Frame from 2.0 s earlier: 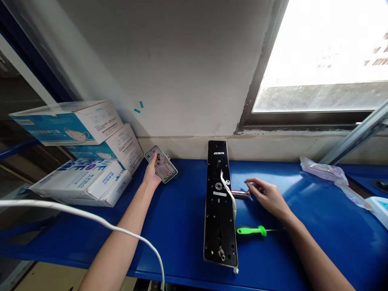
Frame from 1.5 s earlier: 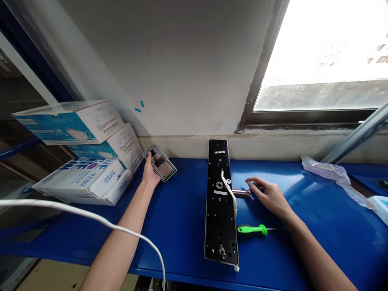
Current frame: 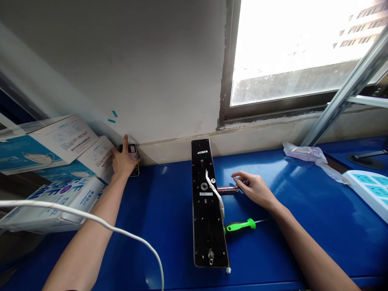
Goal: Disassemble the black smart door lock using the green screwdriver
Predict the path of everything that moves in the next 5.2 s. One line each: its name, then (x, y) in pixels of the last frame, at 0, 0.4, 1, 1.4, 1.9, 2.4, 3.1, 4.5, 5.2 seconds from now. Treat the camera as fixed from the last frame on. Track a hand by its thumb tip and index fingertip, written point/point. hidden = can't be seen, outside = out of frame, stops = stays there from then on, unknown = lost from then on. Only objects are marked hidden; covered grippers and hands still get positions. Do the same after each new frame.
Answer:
green and black screwdriver: (247, 224) (247, 224) (247, 224) (250, 203) (231, 119) (216, 131) (211, 134) hidden (214, 137)
left hand: (141, 159)/(123, 138) (145, 155)/(129, 134) (191, 199)/(190, 185) (194, 182)/(191, 167) (194, 165)/(191, 156) (192, 164)/(192, 159) (140, 150)/(130, 137) (183, 159)/(182, 159) (192, 169)/(188, 166)

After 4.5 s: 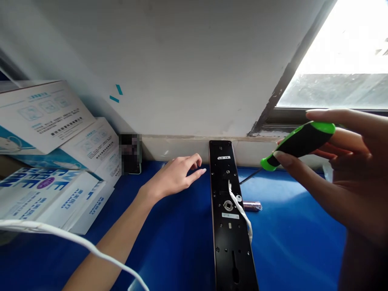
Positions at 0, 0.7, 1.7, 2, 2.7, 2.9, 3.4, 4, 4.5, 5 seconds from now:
green and black screwdriver: hidden (276, 157) (271, 110) (253, 99) (236, 96) (233, 99) (239, 98) (234, 100) (232, 99) (223, 98)
left hand: (206, 170)/(202, 169) (217, 187)/(211, 181) (222, 175)/(218, 154) (214, 145)/(212, 137) stops

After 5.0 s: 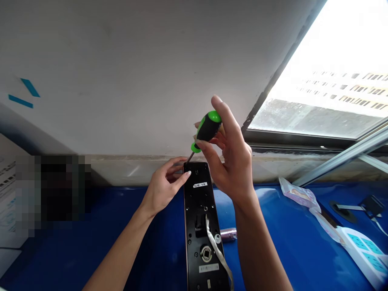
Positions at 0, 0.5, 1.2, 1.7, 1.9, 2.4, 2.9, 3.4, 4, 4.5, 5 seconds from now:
green and black screwdriver: (204, 135) (218, 136) (220, 140) (216, 143) (219, 138) (220, 144) (224, 143) (226, 144) (222, 144) (220, 144) (225, 142)
small screw: (186, 164) (200, 171) (194, 176) (192, 175) (192, 176) (195, 176) (195, 177) (194, 177) stops
left hand: (192, 172)/(190, 161) (203, 178)/(198, 168) (202, 182)/(197, 170) stops
right hand: (204, 144)/(217, 97) (206, 146)/(226, 104) (213, 150)/(242, 105) (202, 153)/(234, 109) (209, 154)/(244, 104) (201, 154)/(241, 112) (208, 154)/(243, 116) (213, 155)/(253, 114) (206, 155)/(252, 112) (204, 155)/(244, 111) (205, 155)/(246, 111)

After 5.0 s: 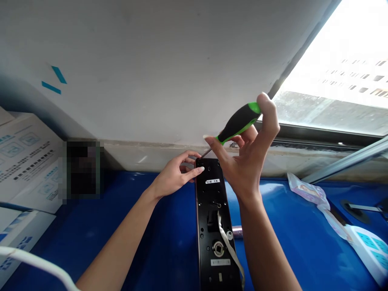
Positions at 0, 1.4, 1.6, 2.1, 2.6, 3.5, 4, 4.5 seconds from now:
right hand: (213, 141)/(258, 95) (213, 142)/(257, 94) (218, 142)/(265, 89) (216, 141)/(259, 91) (216, 141)/(257, 93) (212, 143)/(261, 92) (213, 142)/(256, 93) (212, 142)/(257, 93)

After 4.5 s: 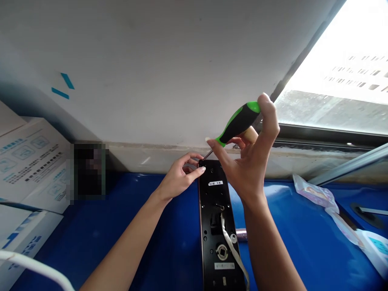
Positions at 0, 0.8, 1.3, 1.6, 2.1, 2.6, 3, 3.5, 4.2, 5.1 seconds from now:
green and black screwdriver: (234, 128) (234, 127) (235, 127) (236, 129) (238, 130) (247, 137) (248, 143) (250, 139) stops
small screw: (202, 161) (204, 160) (204, 161) (204, 161) (207, 162) (216, 174) (217, 178) (218, 172) (217, 172) (216, 168)
left hand: (208, 168)/(205, 160) (207, 168)/(204, 160) (207, 168)/(204, 160) (208, 168)/(205, 161) (208, 168)/(205, 160) (213, 171)/(206, 160) (214, 172)/(207, 160) (211, 169)/(204, 159) stops
right hand: (215, 145)/(261, 96) (220, 145)/(270, 93) (220, 143)/(267, 92) (219, 142)/(264, 92) (222, 141)/(264, 96) (236, 143)/(277, 99) (237, 149)/(287, 101) (237, 144)/(290, 103) (242, 144)/(291, 104) (226, 146)/(280, 106)

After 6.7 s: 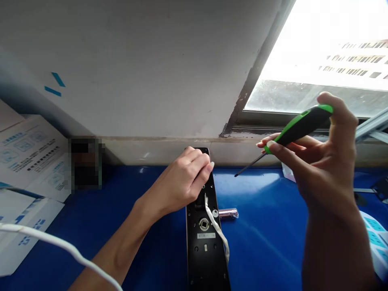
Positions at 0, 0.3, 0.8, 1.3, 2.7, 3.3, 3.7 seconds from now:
green and black screwdriver: (288, 135) (299, 166) (326, 201) (331, 201) (231, 174) (216, 172) (209, 177)
left hand: (213, 166)/(206, 178) (249, 213)/(240, 214) (260, 224)/(260, 233) (274, 232)/(271, 233) (203, 189)/(201, 193) (199, 177)/(197, 178) (191, 195)/(193, 180)
right hand: (265, 152)/(317, 97) (289, 179)/(300, 141) (320, 209)/(312, 178) (322, 208)/(317, 179) (220, 186)/(235, 144) (208, 181)/(219, 146) (202, 186)/(210, 151)

